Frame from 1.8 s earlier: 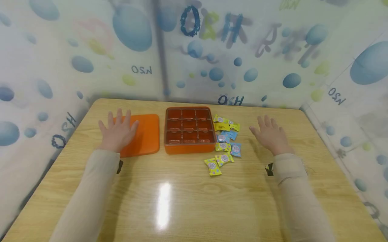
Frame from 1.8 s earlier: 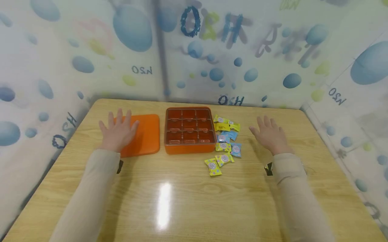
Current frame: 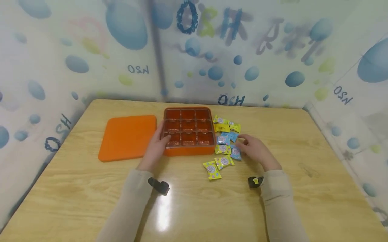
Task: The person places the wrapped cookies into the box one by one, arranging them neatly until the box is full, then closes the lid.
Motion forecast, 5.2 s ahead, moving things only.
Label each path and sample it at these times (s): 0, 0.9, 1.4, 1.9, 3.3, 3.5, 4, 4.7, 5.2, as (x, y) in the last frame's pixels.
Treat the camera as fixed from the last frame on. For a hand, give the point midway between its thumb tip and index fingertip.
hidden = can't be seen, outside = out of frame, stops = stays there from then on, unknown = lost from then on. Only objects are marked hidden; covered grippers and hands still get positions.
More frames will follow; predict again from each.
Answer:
blue wrapped cookie: (236, 153) (237, 154) (237, 154) (237, 151) (243, 141) (238, 139) (230, 133) (219, 137) (209, 142)
right hand: (233, 140) (234, 146) (235, 146) (238, 143) (245, 134) (241, 132) (234, 128) (223, 130) (214, 134)

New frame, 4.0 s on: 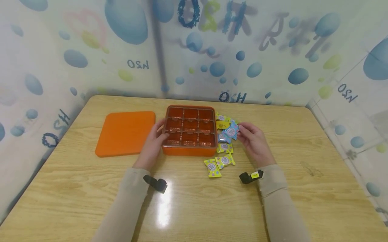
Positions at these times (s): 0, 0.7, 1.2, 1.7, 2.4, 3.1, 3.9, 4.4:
blue wrapped cookie: (232, 130) (220, 135) (210, 140) (209, 142) (208, 145) stops
right hand: (237, 126) (225, 128) (215, 131) (213, 133) (209, 136) (207, 138) (207, 138) (209, 136)

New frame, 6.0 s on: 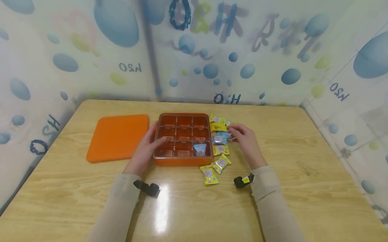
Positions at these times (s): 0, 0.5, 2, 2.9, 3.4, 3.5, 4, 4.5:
blue wrapped cookie: (219, 140) (219, 140) (222, 142) (223, 146) (223, 146) (223, 146) (225, 146) (225, 142)
right hand: (226, 128) (229, 132) (217, 143) (216, 146) (217, 146) (217, 146) (219, 147) (220, 143)

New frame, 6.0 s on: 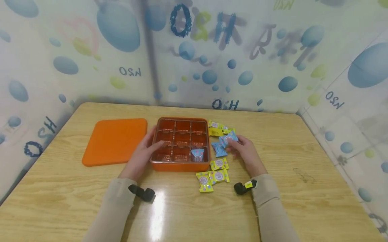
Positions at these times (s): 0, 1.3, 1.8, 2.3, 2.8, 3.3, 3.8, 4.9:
blue wrapped cookie: (229, 139) (220, 133) (206, 135) (196, 140) (190, 145) (189, 145) (188, 147) (186, 148)
right hand: (225, 139) (217, 131) (203, 136) (193, 139) (187, 144) (186, 145) stops

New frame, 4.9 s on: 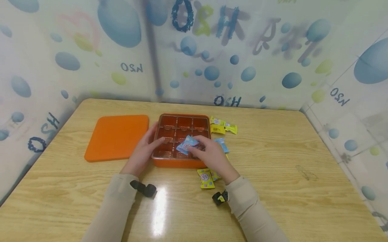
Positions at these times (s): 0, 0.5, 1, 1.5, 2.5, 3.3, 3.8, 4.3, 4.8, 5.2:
blue wrapped cookie: (187, 145) (184, 149) (183, 150) stops
right hand: (186, 144) (182, 148) (179, 150) (180, 152) (180, 154) (181, 153) (181, 151) (181, 152) (181, 152) (186, 147)

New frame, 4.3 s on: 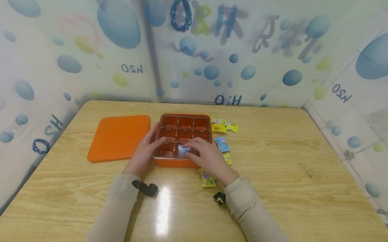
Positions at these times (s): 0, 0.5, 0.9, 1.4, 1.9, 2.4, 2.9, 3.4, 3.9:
right hand: (181, 151) (182, 151) (186, 146) (202, 137) (208, 137) (215, 136) (217, 139) stops

